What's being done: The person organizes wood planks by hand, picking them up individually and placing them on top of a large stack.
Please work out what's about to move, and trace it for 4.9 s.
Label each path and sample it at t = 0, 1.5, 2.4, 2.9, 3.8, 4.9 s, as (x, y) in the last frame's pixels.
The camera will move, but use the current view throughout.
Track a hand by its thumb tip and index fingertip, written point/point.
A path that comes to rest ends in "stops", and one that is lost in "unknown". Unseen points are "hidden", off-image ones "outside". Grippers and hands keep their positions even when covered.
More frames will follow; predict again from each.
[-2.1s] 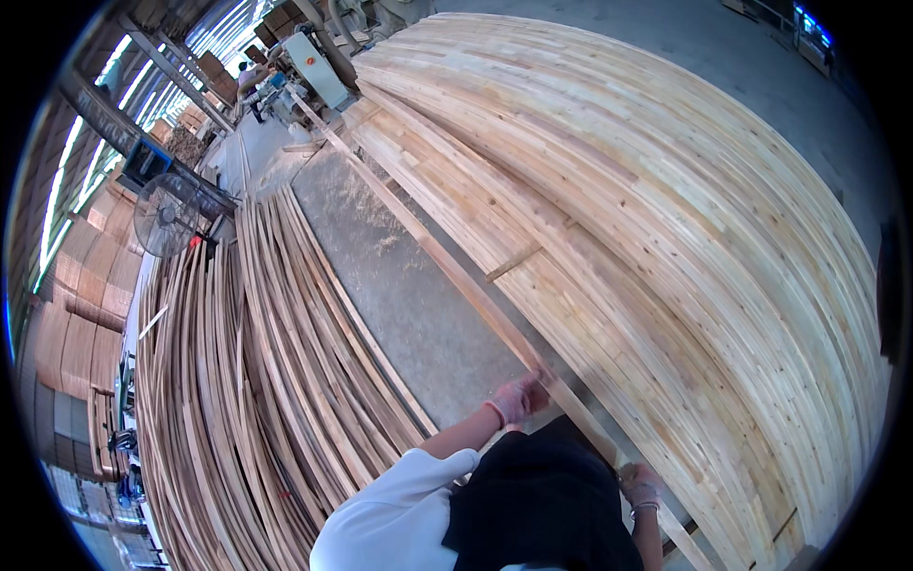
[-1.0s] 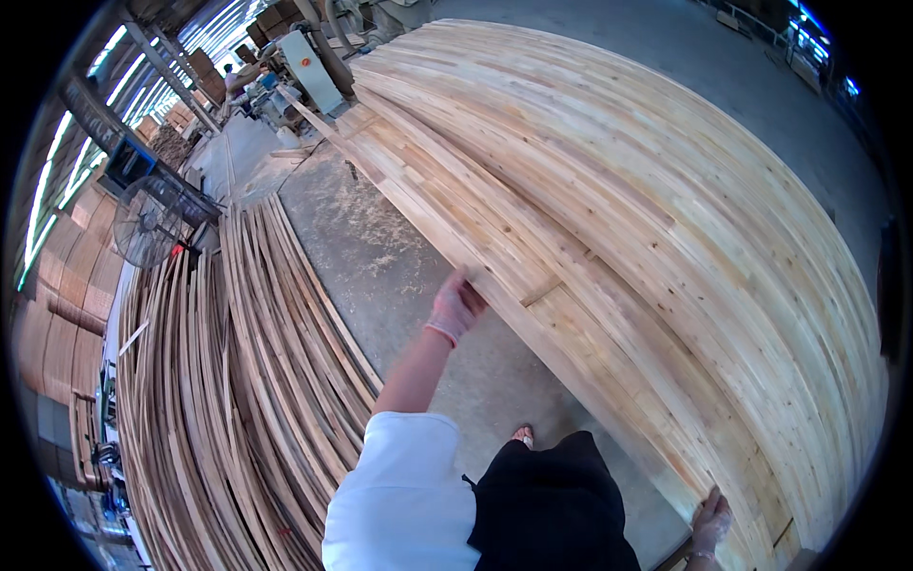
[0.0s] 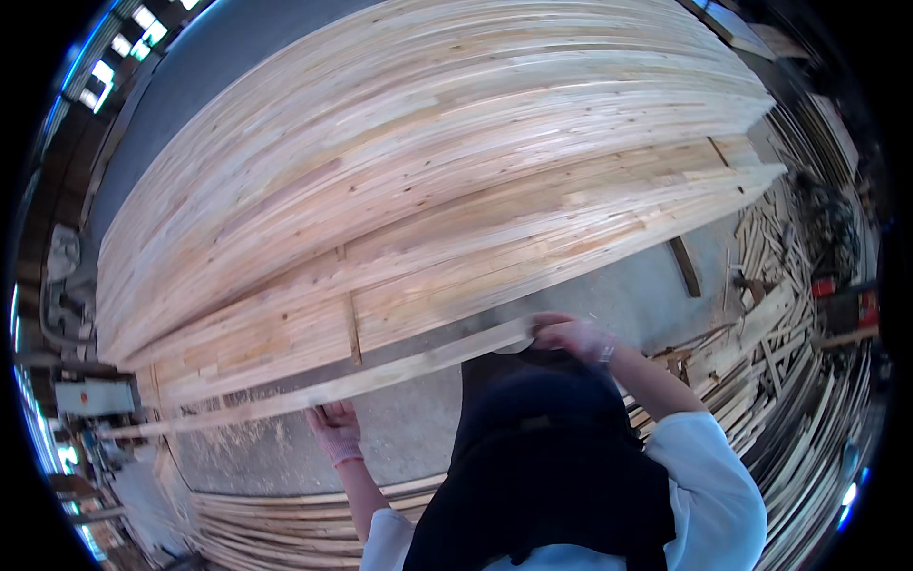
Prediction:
long wooden plank: (325, 393) (124, 418) (124, 418) hidden hidden hidden
long wooden plank: hidden (361, 199) (288, 421) (344, 433) (384, 408) (264, 450)
left hand: (303, 406)/(314, 397) (417, 398)/(425, 411) (423, 356)/(431, 352) (431, 370)/(441, 366) (411, 378)/(420, 369) (254, 428)/(259, 414)
right hand: (542, 336)/(532, 323) (575, 210)/(577, 210) (697, 339)/(697, 326) (685, 308)/(683, 300) (659, 297)/(660, 283) (682, 221)/(691, 230)

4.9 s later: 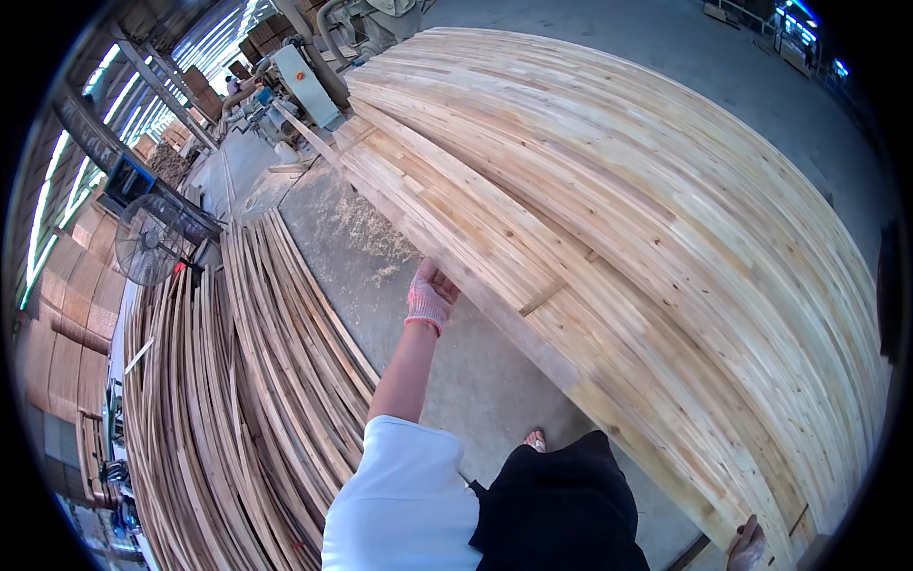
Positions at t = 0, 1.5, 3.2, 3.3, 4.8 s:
long wooden plank: (478, 293) (450, 251) (322, 118) (322, 118) hidden
long wooden plank: hidden hidden (522, 312) (517, 311) (541, 364)
left hand: (432, 257)/(444, 257) (527, 347)/(534, 354) (546, 368)/(557, 374) (545, 368)/(555, 374) (575, 426)/(581, 430)
right hand: (753, 517)/(745, 529) (645, 413)/(651, 407) outside outside (661, 523)/(669, 512)

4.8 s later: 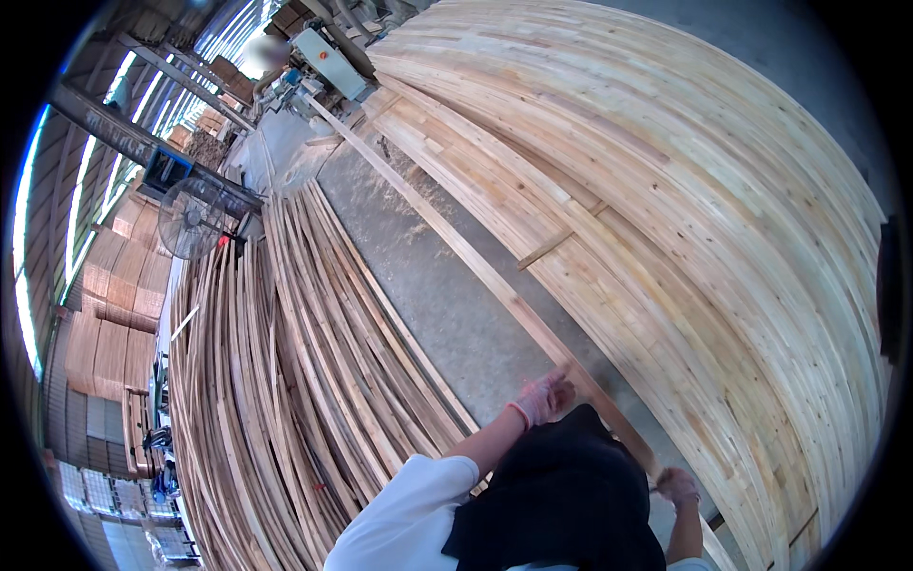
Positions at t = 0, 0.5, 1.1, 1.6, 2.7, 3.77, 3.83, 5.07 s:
long wooden plank: (506, 295) (503, 301) (467, 252) (500, 252) (466, 230) (406, 91) (406, 91) hidden
long wooden plank: hidden hidden hidden hidden hidden (583, 281) (574, 278) (481, 272)
left hand: (561, 370)/(569, 376) (574, 378)/(580, 383) (490, 264)/(499, 269) (489, 250)/(507, 250) (536, 314)/(548, 323) (522, 313)/(519, 323) (529, 313)/(525, 325) (530, 314)/(535, 320)
right hand: (651, 491)/(663, 481) (667, 452)/(674, 444) (712, 482)/(701, 495) (626, 352)/(634, 366) (565, 345)/(571, 349) (707, 424)/(705, 426) (697, 437)/(696, 438) (669, 532)/(670, 532)

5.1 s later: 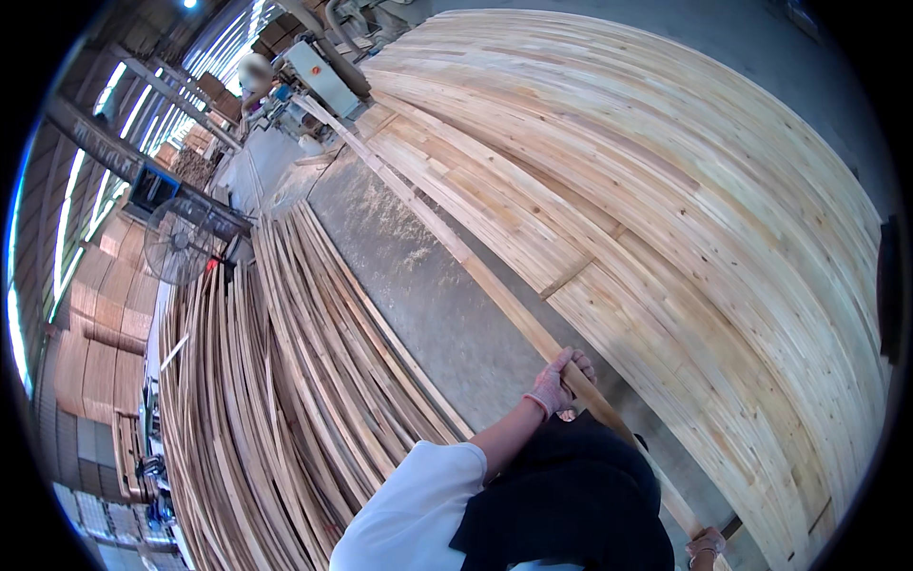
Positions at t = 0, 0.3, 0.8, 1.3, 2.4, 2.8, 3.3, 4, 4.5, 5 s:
long wooden plank: (506, 304) (529, 317) (571, 365) (589, 375) (548, 287) (627, 356) (567, 315) (544, 128) stops
long wooden plank: hidden hidden hidden hidden hidden hidden hidden hidden (656, 318) (675, 382)
left hand: (571, 351)/(576, 357) (583, 380)/(591, 385) (604, 417)/(607, 419) (592, 394)/(600, 400) (574, 339)/(579, 334) (597, 405)/(613, 402) (532, 313)/(540, 320) (514, 307)/(529, 317) (545, 364)/(553, 380) (553, 363)/(560, 377)
right hand: (700, 540)/(700, 540) (689, 519)/(698, 513) (653, 463)/(659, 443) (723, 519)/(721, 529) (754, 477)/(744, 492) (674, 403)/(672, 418) (681, 437)/(685, 442) (661, 399)/(665, 406) (735, 404)/(737, 403) (719, 447)/(715, 445)

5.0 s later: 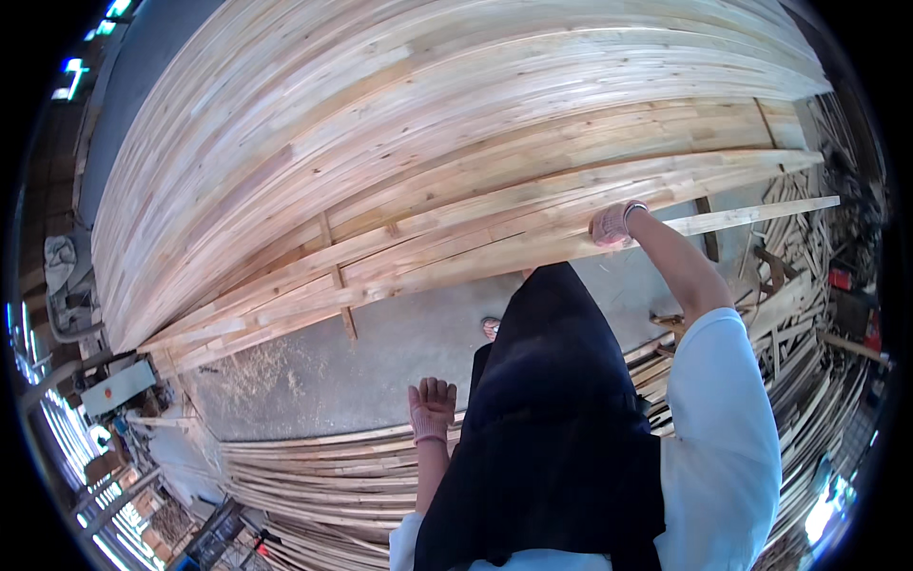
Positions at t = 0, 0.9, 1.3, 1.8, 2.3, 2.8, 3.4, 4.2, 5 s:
long wooden plank: (499, 254) (359, 367) (355, 377) (365, 394) (379, 408) (369, 407) (277, 455) (293, 411) (263, 415)
left hand: (408, 385)/(423, 389) (405, 376)/(416, 368) (411, 381)/(420, 374) (428, 377)/(438, 368) (495, 354)/(502, 349) (444, 379)/(456, 372) (262, 435)/(267, 427) (372, 400)/(383, 392) (369, 398)/(383, 384)
right hand: (605, 241)/(601, 238) (694, 333)/(695, 319) (688, 299)/(688, 294) (684, 295)/(681, 278) (567, 368)/(561, 342) (737, 254)/(741, 251) (627, 378)/(638, 354) (358, 408)/(359, 386) (402, 374)/(404, 353)

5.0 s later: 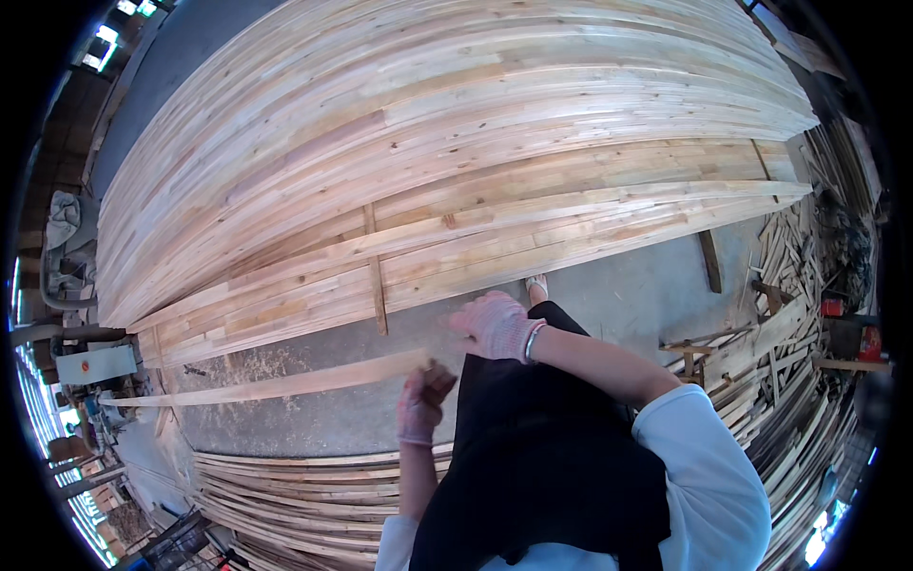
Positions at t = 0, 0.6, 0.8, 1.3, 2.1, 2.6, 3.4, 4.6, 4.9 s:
long wooden plank: (285, 385) (133, 407) (133, 407) (133, 407) (133, 407) hidden hidden hidden hidden
long wooden plank: hidden (428, 238) (409, 247) (395, 292) (361, 358) (346, 366) (375, 377) (283, 399) (325, 379)
left hand: (418, 375)/(432, 365) (412, 381)/(429, 375) (431, 388)/(448, 396) (437, 367)/(449, 367) (416, 357)/(432, 350) (412, 363)/(426, 359) (549, 357)/(555, 341) (279, 392)/(286, 381) (324, 387)/(335, 370)
right hand: (463, 345)/(464, 327) (598, 204)/(597, 191) (585, 205)/(583, 205) (602, 255)/(600, 251) (699, 346)/(699, 334) (687, 300)/(687, 306) (562, 344)/(547, 319) (682, 258)/(687, 265) (514, 305)/(537, 303)

